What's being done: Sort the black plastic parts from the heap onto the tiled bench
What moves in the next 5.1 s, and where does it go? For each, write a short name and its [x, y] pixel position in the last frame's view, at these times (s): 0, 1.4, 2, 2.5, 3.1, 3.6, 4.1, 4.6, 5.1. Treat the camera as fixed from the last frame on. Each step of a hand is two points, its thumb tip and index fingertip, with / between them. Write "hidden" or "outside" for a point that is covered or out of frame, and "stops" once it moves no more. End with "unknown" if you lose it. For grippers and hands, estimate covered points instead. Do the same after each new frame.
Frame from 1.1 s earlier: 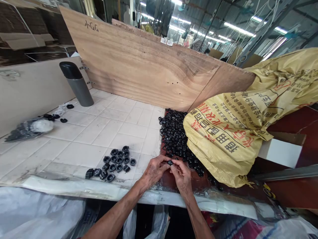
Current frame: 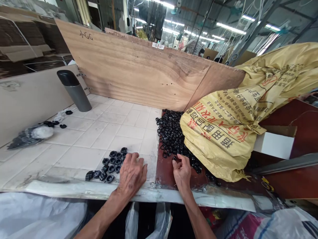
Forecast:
left hand: [146, 164]/[146, 166] [166, 164]/[169, 158] [167, 164]/[169, 157] [169, 162]/[172, 159] [169, 162]/[171, 158] [169, 164]/[172, 160] [168, 161]/[170, 157] [169, 162]/[171, 158] [163, 166]/[170, 163]
right hand: [176, 161]/[176, 156] [170, 163]/[172, 158] [171, 161]/[170, 157] [172, 161]/[170, 159] [172, 163]/[171, 157] [172, 161]/[172, 163] [175, 161]/[173, 167] [173, 161]/[172, 162] [169, 164]/[168, 165]

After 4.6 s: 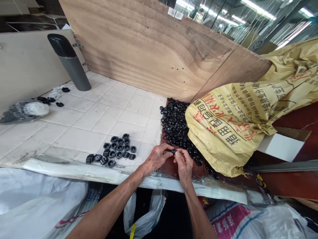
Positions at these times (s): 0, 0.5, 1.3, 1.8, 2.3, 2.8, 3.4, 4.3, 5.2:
black plastic nut: [173, 151] [170, 156] [137, 151] stops
left hand: [172, 153]/[175, 149] [167, 157]/[174, 154] [166, 145]/[167, 148] [170, 151]/[172, 145] [172, 151]/[174, 148] [172, 153]/[175, 149] [172, 149]/[174, 147] [168, 150]/[172, 145] [168, 154]/[174, 154]
right hand: [177, 153]/[174, 153] [172, 155]/[170, 156] [175, 149]/[176, 145] [173, 150]/[171, 145] [174, 150]/[174, 145] [178, 148]/[174, 154] [174, 151]/[172, 144] [175, 151]/[173, 154] [172, 151]/[170, 152]

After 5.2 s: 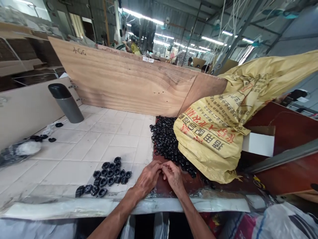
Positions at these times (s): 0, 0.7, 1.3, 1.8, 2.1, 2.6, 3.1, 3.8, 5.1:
left hand: [160, 170]/[165, 169] [157, 159]/[160, 158] [159, 166]/[160, 160] [161, 166]/[162, 161] [162, 167]/[164, 164] [163, 167]/[164, 163] [161, 165]/[163, 161] [163, 166]/[165, 163] [149, 175]/[156, 171]
right hand: [163, 166]/[162, 168] [166, 164]/[166, 163] [166, 166]/[163, 160] [164, 165]/[162, 162] [165, 164]/[165, 171] [167, 164]/[166, 172] [164, 166]/[164, 168] [166, 164]/[164, 165] [159, 169]/[159, 171]

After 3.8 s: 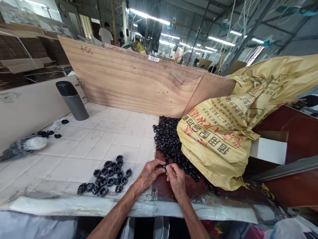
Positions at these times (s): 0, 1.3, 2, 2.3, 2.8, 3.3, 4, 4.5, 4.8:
black plastic nut: [164, 166] hidden hidden [125, 182] stops
left hand: [165, 169]/[167, 165] [150, 177]/[158, 174] [164, 129]/[163, 127] [166, 141]/[165, 143] [159, 155]/[160, 150] [161, 179]/[163, 179] [159, 179]/[163, 175] [163, 182]/[166, 175] [165, 181]/[168, 175]
right hand: [168, 167]/[166, 167] [161, 172]/[161, 174] [170, 163]/[169, 166] [173, 165]/[173, 164] [176, 168]/[178, 167] [174, 177]/[174, 174] [171, 178]/[169, 174] stops

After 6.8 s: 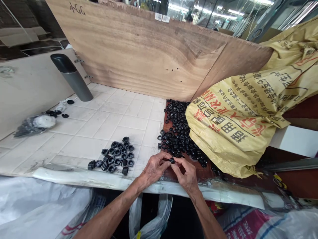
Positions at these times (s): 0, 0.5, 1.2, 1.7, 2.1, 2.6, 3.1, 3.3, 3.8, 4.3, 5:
black plastic nut: [172, 160] [171, 163] [137, 158] stops
black plastic nut: hidden hidden hidden [162, 155] [162, 155] [164, 155] [167, 156] [168, 157] [168, 158] [168, 160] [168, 157]
black plastic ring: hidden hidden hidden hidden hidden [185, 159] [178, 158] [172, 157] hidden hidden hidden
left hand: [171, 162]/[173, 160] [168, 166]/[175, 164] [161, 152]/[165, 147] [164, 159]/[165, 152] [164, 159]/[166, 152] [167, 160]/[165, 153] [169, 161]/[168, 154] [170, 160]/[169, 153] [170, 161]/[169, 155] [170, 164]/[171, 159] [168, 160]/[168, 155]
right hand: [174, 165]/[173, 160] [172, 165]/[171, 164] [177, 161]/[177, 153] [178, 160]/[180, 155] [183, 159]/[183, 156] [185, 161]/[185, 153] [176, 160]/[177, 155] [172, 161]/[174, 156] [171, 160]/[170, 156] [171, 159]/[173, 160] [171, 162]/[171, 164]

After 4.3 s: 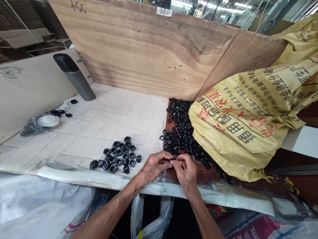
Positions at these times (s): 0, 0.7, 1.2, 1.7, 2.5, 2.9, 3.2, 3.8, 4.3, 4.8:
black plastic nut: [170, 161] [170, 158] [170, 159] [171, 163] [141, 155] stops
black plastic nut: [171, 167] [171, 167] [171, 167] [171, 167] [171, 167] [170, 164] [172, 161] [170, 160] [173, 162] [172, 162]
left hand: [172, 165]/[173, 160] [170, 161]/[170, 156] [171, 162]/[171, 157] [168, 167]/[174, 160] [168, 169]/[168, 165] [169, 166]/[173, 161] stops
right hand: [174, 160]/[175, 161] [173, 163]/[173, 165] [174, 163]/[173, 158] [175, 161]/[175, 170] [189, 161]/[188, 152] [186, 160]/[186, 155] [178, 164]/[176, 159] [177, 164]/[179, 162] [176, 165]/[177, 166] [176, 165]/[174, 160]

